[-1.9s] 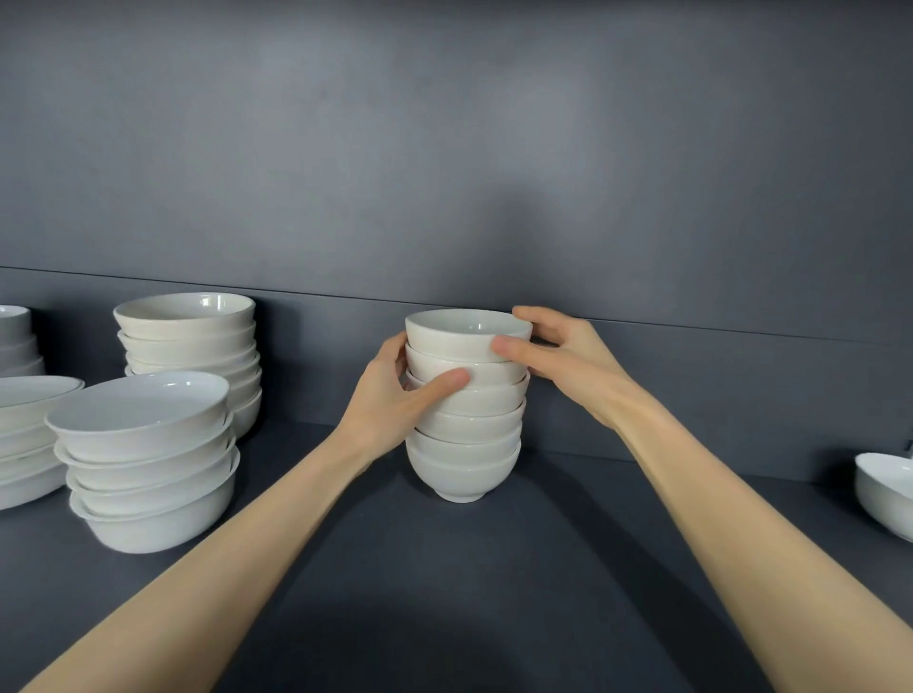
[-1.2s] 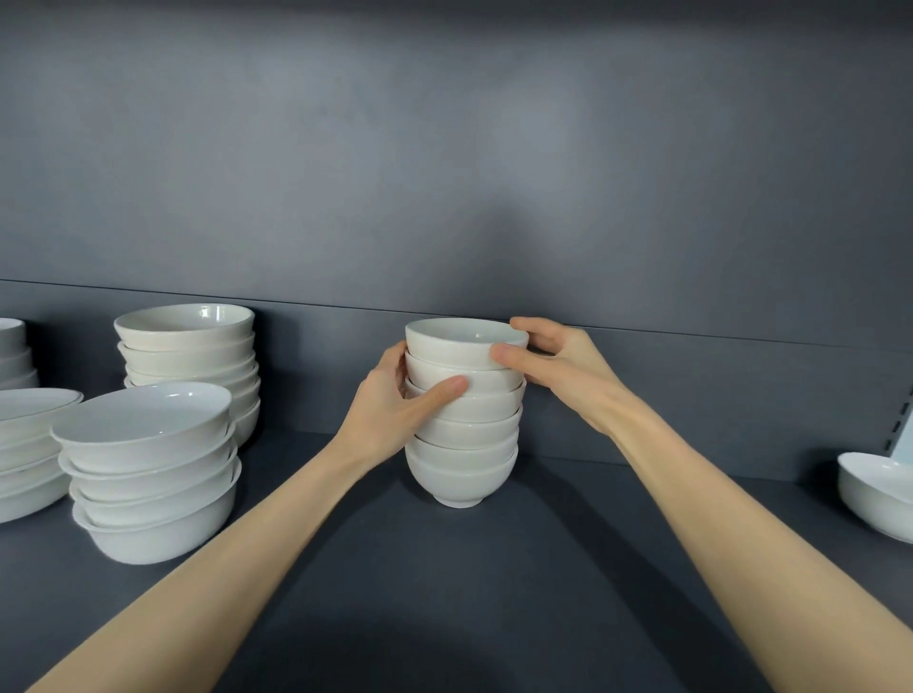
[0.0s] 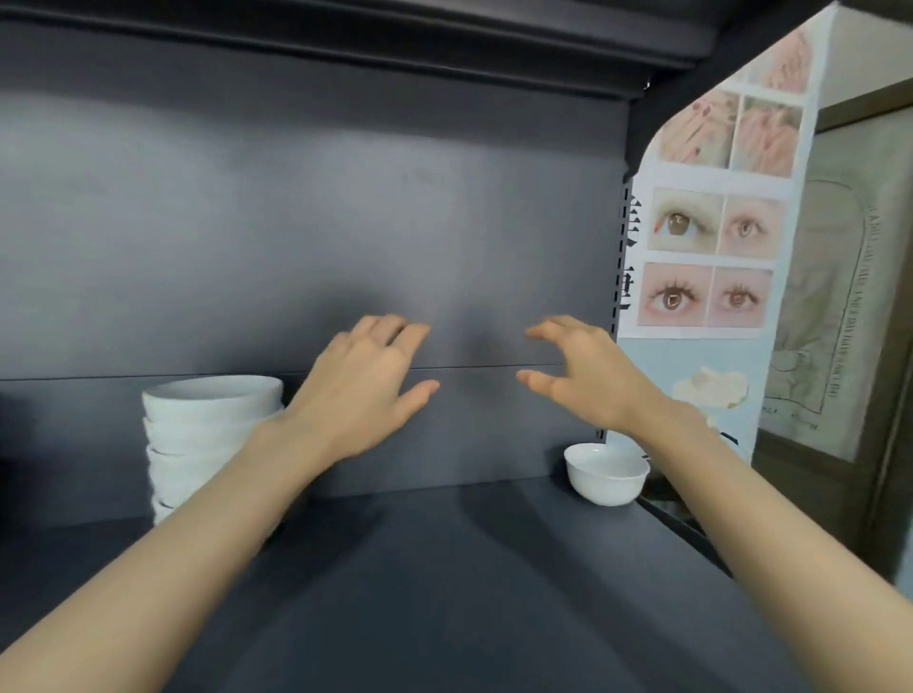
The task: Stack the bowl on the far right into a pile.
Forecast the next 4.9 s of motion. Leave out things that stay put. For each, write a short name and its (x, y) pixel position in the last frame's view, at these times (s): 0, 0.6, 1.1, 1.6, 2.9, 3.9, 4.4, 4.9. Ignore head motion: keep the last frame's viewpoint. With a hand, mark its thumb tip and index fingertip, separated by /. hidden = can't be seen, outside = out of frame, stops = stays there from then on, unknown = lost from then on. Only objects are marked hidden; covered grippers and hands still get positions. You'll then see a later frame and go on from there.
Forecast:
small white flared bowl: (606, 473) (606, 473) (604, 466) (450, 449) outside outside outside outside
left hand: (438, 375)/(423, 319) (604, 485)/(567, 434) (610, 488)/(573, 446) (471, 497)/(417, 434) outside outside outside outside
right hand: (516, 369)/(523, 330) (642, 470)/(632, 436) (631, 475)/(624, 442) (494, 453)/(489, 383) outside outside outside outside

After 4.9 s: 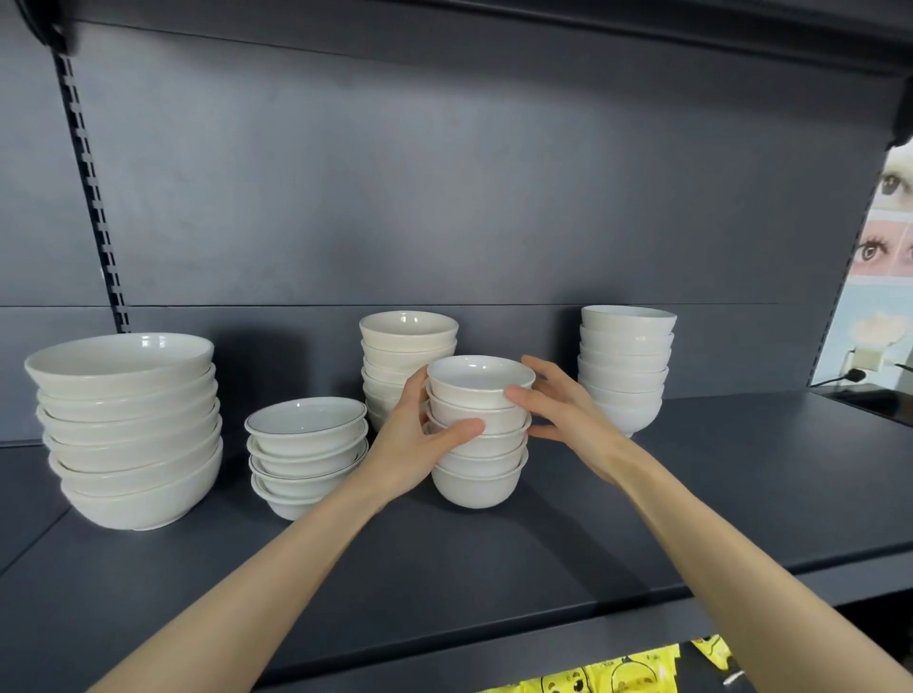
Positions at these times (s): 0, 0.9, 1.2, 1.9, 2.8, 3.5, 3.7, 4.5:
stack of five white footed bowls: (625, 367) (625, 367) (625, 367) (625, 367) (621, 368) (715, 392) (744, 447) outside
left hand: (485, 424)/(451, 362) (512, 357)/(491, 314) (680, 368)/(640, 308) (674, 401)/(619, 343) (656, 408)/(635, 361) (771, 453)/(770, 385) (895, 557)/(746, 433) outside
right hand: (504, 388)/(514, 358) (605, 345)/(605, 301) (750, 353)/(730, 304) (702, 372)/(691, 330) (647, 376)/(647, 345) (773, 392)/(761, 352) (906, 467)/(794, 384) outside

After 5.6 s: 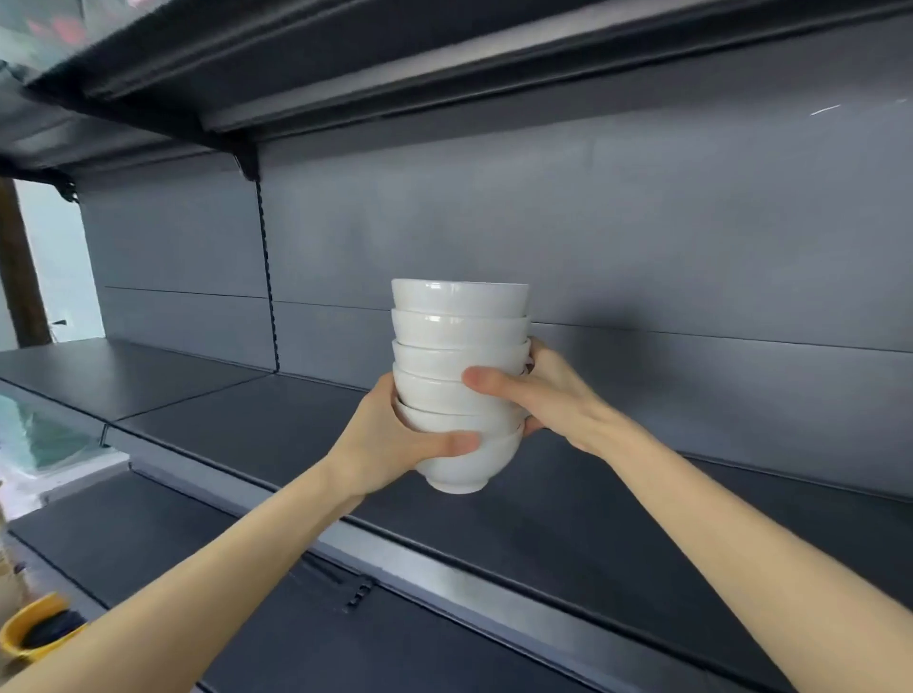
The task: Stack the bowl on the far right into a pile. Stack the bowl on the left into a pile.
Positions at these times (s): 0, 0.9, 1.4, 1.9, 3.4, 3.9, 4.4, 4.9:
stack of five white footed bowls: (459, 383) (314, 343) (301, 338) (304, 338) (302, 339) (295, 337) (295, 337) hidden
left hand: (479, 443)/(467, 377) (315, 372)/(318, 339) (300, 368)/(300, 334) (303, 368)/(300, 335) (301, 370)/(317, 341) (275, 336)/(279, 331) (280, 297)/(299, 261) (517, 355)/(550, 274)
right hand: (461, 376)/(480, 348) (316, 345)/(331, 328) (305, 346)/(319, 326) (295, 343)/(339, 331) (306, 346)/(309, 332) (309, 326)/(346, 302) (335, 293)/(374, 247) (669, 371)/(753, 289)

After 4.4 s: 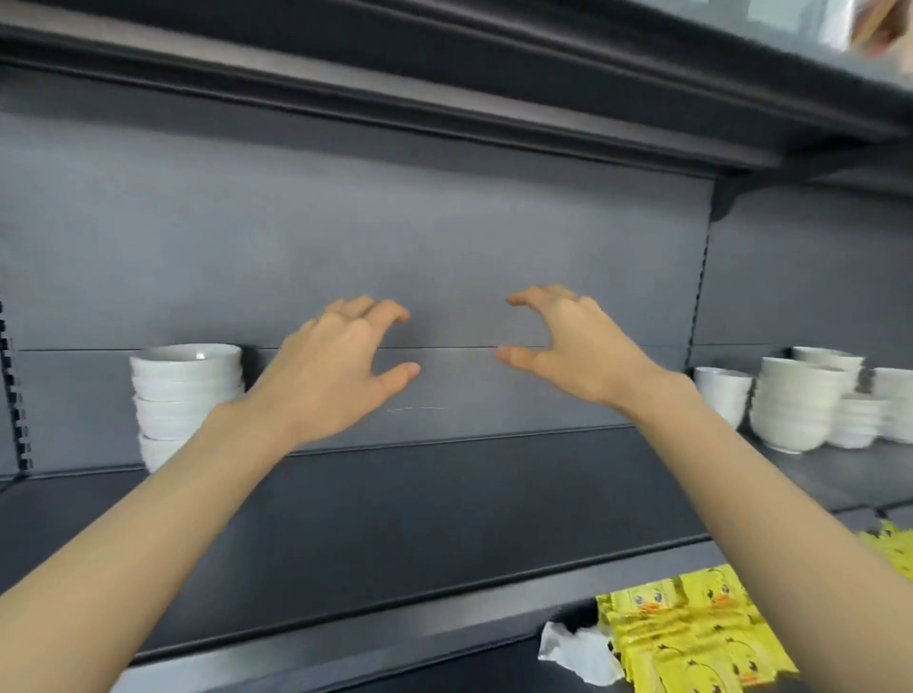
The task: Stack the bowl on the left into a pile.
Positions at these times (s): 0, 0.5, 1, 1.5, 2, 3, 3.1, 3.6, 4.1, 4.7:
left hand: (421, 355)/(407, 306) (750, 380)/(734, 326) (840, 379)/(829, 340) (854, 400)/(818, 363) (835, 396)/(824, 376) (846, 385)/(798, 368) (848, 385)/(794, 368) (842, 386)/(817, 371) (835, 429)/(781, 395) (840, 430)/(779, 404)
right hand: (495, 344)/(507, 293) (810, 376)/(811, 331) (890, 381)/(888, 348) (877, 389)/(871, 355) (852, 381)/(816, 355) (853, 377)/(828, 370) (842, 378)/(833, 368) (842, 380)/(835, 367) (842, 394)/(820, 367) (845, 403)/(813, 381)

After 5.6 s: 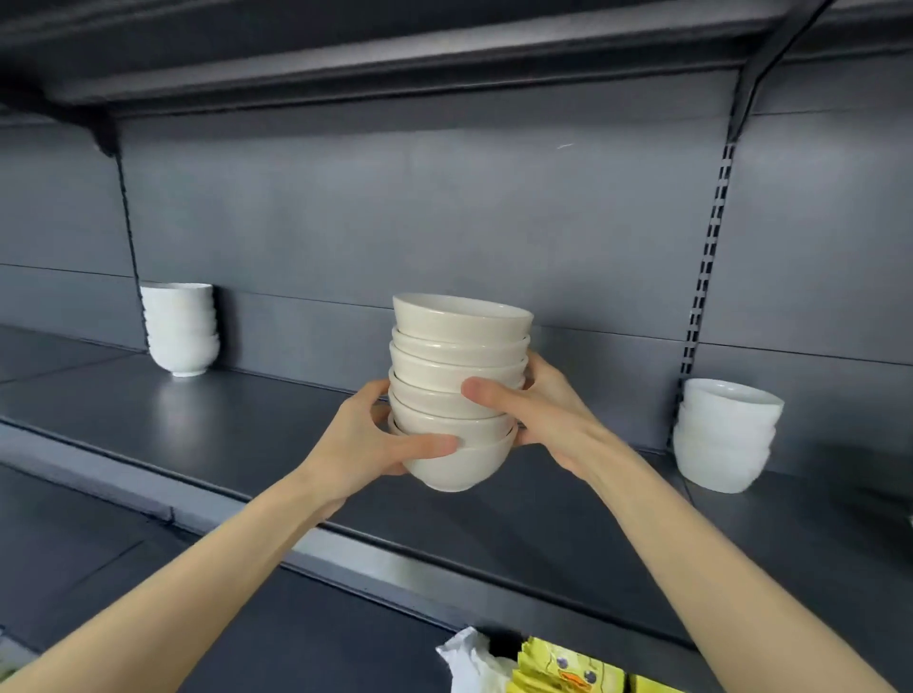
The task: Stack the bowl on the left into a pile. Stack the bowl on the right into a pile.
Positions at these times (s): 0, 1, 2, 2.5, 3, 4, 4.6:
stack of six cream bowls: (456, 391) (207, 347) (199, 332) (199, 328) (193, 326) (162, 329) hidden
left hand: (454, 449)/(426, 385) (196, 375)/(202, 351) (197, 360)/(206, 339) (203, 355)/(207, 342) (198, 354)/(196, 339) (199, 304)/(214, 294) (311, 307)/(338, 259)
right hand: (455, 389)/(479, 345) (204, 342)/(234, 323) (188, 331)/(250, 321) (201, 334)/(246, 317) (210, 335)/(243, 318) (244, 310)/(279, 289) (397, 330)/(450, 281)

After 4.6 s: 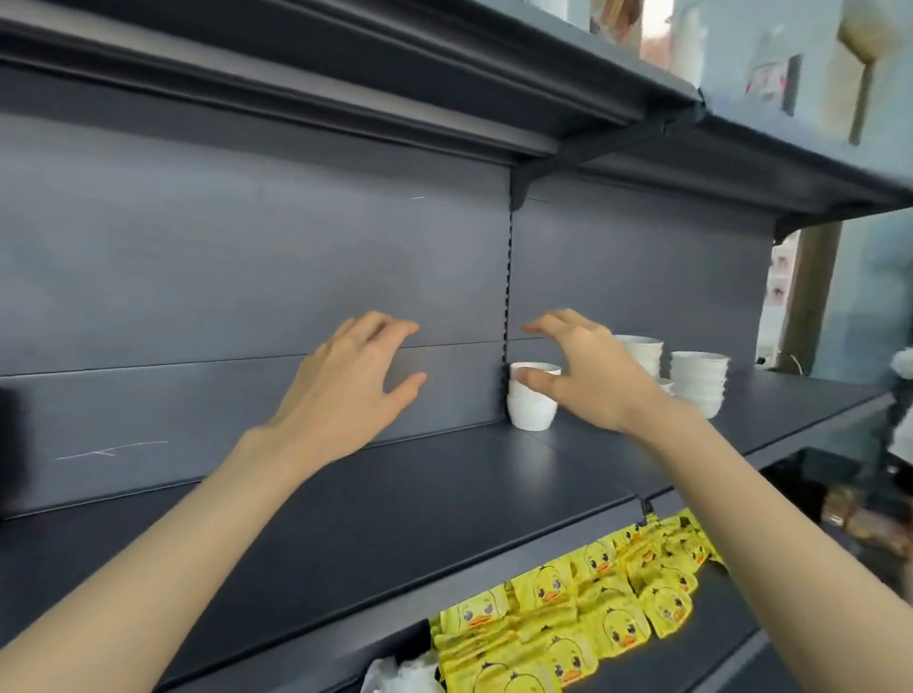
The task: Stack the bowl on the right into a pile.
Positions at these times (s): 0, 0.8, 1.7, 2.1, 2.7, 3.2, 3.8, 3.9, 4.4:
small white flared bowl: (699, 361) (699, 361) (699, 361) (689, 360) (695, 349) (681, 347) (692, 345) stops
stack of small white flared bowls: (698, 389) (698, 389) (698, 389) (699, 386) (706, 371) (693, 368) stops
left hand: (427, 363)/(418, 314) (663, 345)/(654, 318) (725, 388)/(686, 359) (723, 397)/(680, 380) (730, 377)/(689, 369) (710, 376)/(674, 372) (713, 355)/(692, 343) (716, 349)/(696, 337) (669, 354)/(641, 331)
right hand: (513, 365)/(521, 322) (699, 347)/(698, 321) (725, 368)/(715, 342) (713, 378)/(698, 362) (715, 364)/(700, 353) (705, 359)/(689, 349) (728, 344)/(713, 326) (728, 338)/(713, 321) (682, 355)/(666, 337)

